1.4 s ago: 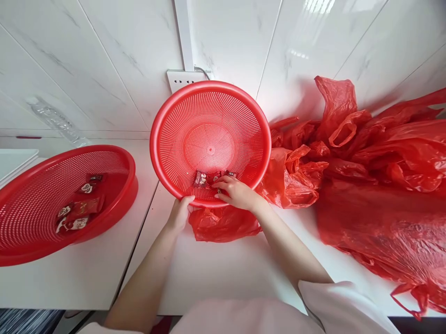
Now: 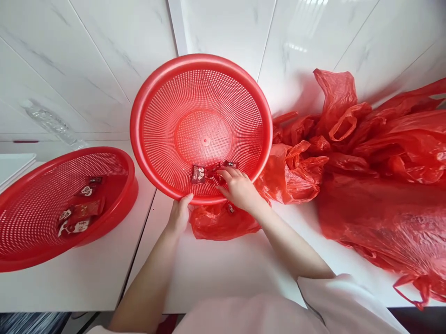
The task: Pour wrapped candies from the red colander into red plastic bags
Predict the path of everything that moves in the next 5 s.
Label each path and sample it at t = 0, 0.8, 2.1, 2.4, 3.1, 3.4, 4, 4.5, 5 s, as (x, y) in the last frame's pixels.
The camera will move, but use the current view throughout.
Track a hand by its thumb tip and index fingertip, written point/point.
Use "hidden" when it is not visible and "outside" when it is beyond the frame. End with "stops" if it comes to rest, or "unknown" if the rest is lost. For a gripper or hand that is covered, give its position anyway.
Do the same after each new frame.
red plastic colander: (201, 130) (203, 138) (208, 132) (199, 131) (176, 129) (177, 129) (208, 135) (190, 134) (185, 133)
dark red candy with gold print: (219, 179) (224, 189) (226, 225) stops
dark brown wrapped candy: (231, 165) (231, 165) (228, 169) (233, 178) (232, 182) (223, 213) stops
red and white patterned candy: hidden hidden hidden hidden (191, 175) (191, 175) (208, 184) (224, 182) (231, 198)
right hand: (221, 185)/(218, 175) (222, 203)/(215, 191) (233, 177)/(229, 169) (235, 180)/(227, 175) (233, 187)/(226, 188) (231, 187)/(225, 184) (217, 192)/(210, 177) (229, 177)/(223, 175) (229, 187)/(227, 187)

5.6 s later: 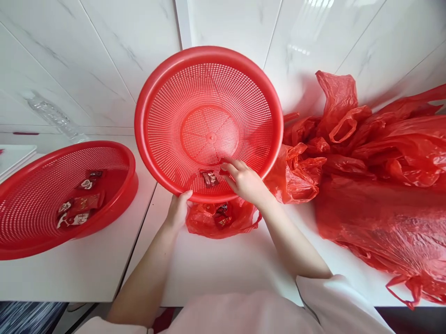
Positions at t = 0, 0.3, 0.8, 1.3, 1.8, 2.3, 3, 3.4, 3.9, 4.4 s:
red plastic colander: (208, 125) (213, 133) (201, 130) (180, 127) (200, 126) (193, 133) (179, 129) (192, 129) (213, 133) (167, 129)
small red candy with round white label: (224, 169) (224, 178) (228, 185) (228, 185) (228, 206) (228, 206) (228, 206) hidden hidden hidden
dark red candy with white heart label: (210, 178) (210, 178) (210, 178) (210, 178) (210, 178) (219, 181) (233, 175) (223, 206) stops
small red candy with gold label: hidden hidden hidden hidden hidden (192, 171) (192, 171) (192, 171) (211, 188) (231, 178)
left hand: (192, 190)/(195, 179) (194, 191)/(197, 182) (187, 187)/(192, 180) (177, 183)/(182, 174) (193, 190)/(193, 179) (186, 185)/(191, 180) (178, 183)/(181, 175) (189, 187)/(193, 181) (193, 190)/(197, 182) (168, 181)/(168, 169)
right hand: (225, 177)/(219, 167) (221, 188)/(220, 176) (230, 189)/(220, 180) (237, 178)/(227, 167) (218, 182)/(211, 175) (220, 186)/(211, 181) (236, 163)/(230, 173) (228, 174)/(227, 177) (217, 199)/(207, 191) (232, 179)/(223, 175)

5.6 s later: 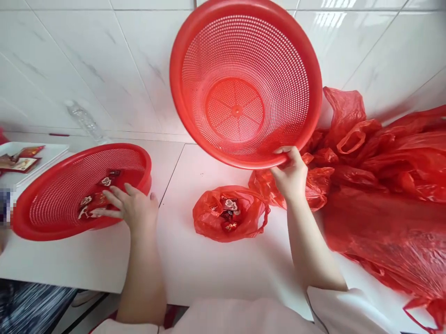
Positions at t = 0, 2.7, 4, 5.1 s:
red plastic colander: (244, 88) (84, 192) stops
red plastic bag: (229, 214) hidden (237, 206) (245, 223)
right hand: (269, 162)/(275, 154) (203, 238)/(194, 236) (276, 164)/(273, 153) (262, 191)/(253, 184)

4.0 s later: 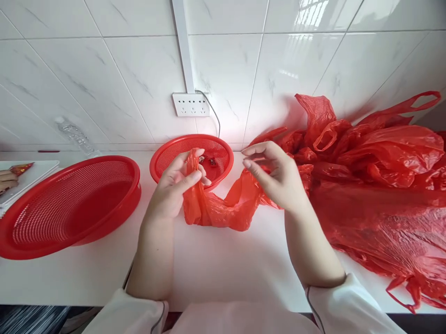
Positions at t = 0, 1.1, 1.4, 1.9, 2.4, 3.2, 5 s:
red plastic bag: (222, 206) (232, 221) (224, 210) (227, 203) (227, 201) (233, 217) hidden
left hand: (199, 172)/(199, 151) (228, 184)/(236, 202) (222, 178)/(231, 181) (217, 185)/(226, 190) (211, 186)/(208, 189) (203, 217)/(204, 202) (216, 203)/(220, 200)
right hand: (248, 165)/(247, 155) (240, 190)/(231, 183) (253, 196)/(247, 197) (229, 180)/(218, 171) (254, 168)/(249, 167) (260, 199)/(252, 197) unknown

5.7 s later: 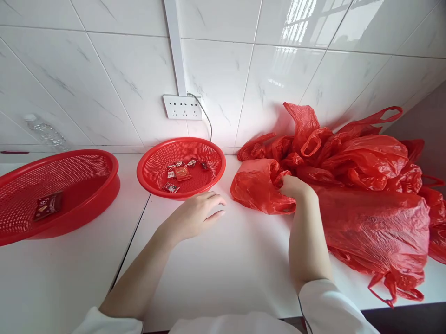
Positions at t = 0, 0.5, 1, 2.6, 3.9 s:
red plastic bag: (280, 181) (296, 133) (234, 203) (210, 231) (250, 274)
left hand: (224, 211)/(226, 210) (216, 199)/(219, 197) (223, 200)/(223, 189) (205, 240)/(208, 256) (236, 283)/(230, 297)
right hand: (278, 186)/(279, 183) (327, 157)/(331, 156) (264, 177)/(260, 176) (229, 244)/(224, 250) (254, 244)/(264, 243)

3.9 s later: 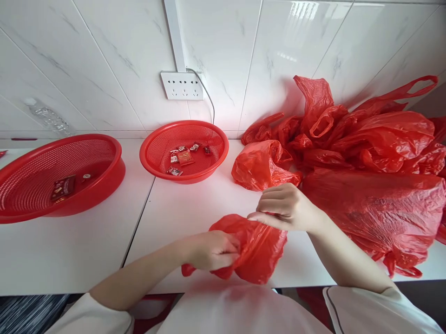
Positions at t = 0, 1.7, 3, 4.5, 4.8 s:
red plastic colander: (184, 152) (184, 152) (183, 151) (193, 131) (197, 130)
red plastic bag: (247, 247) (213, 209) (216, 224) stops
right hand: (252, 221)/(263, 220) (234, 203)/(228, 206) (227, 164)/(222, 165) (205, 188)/(200, 174) (201, 194)/(196, 178)

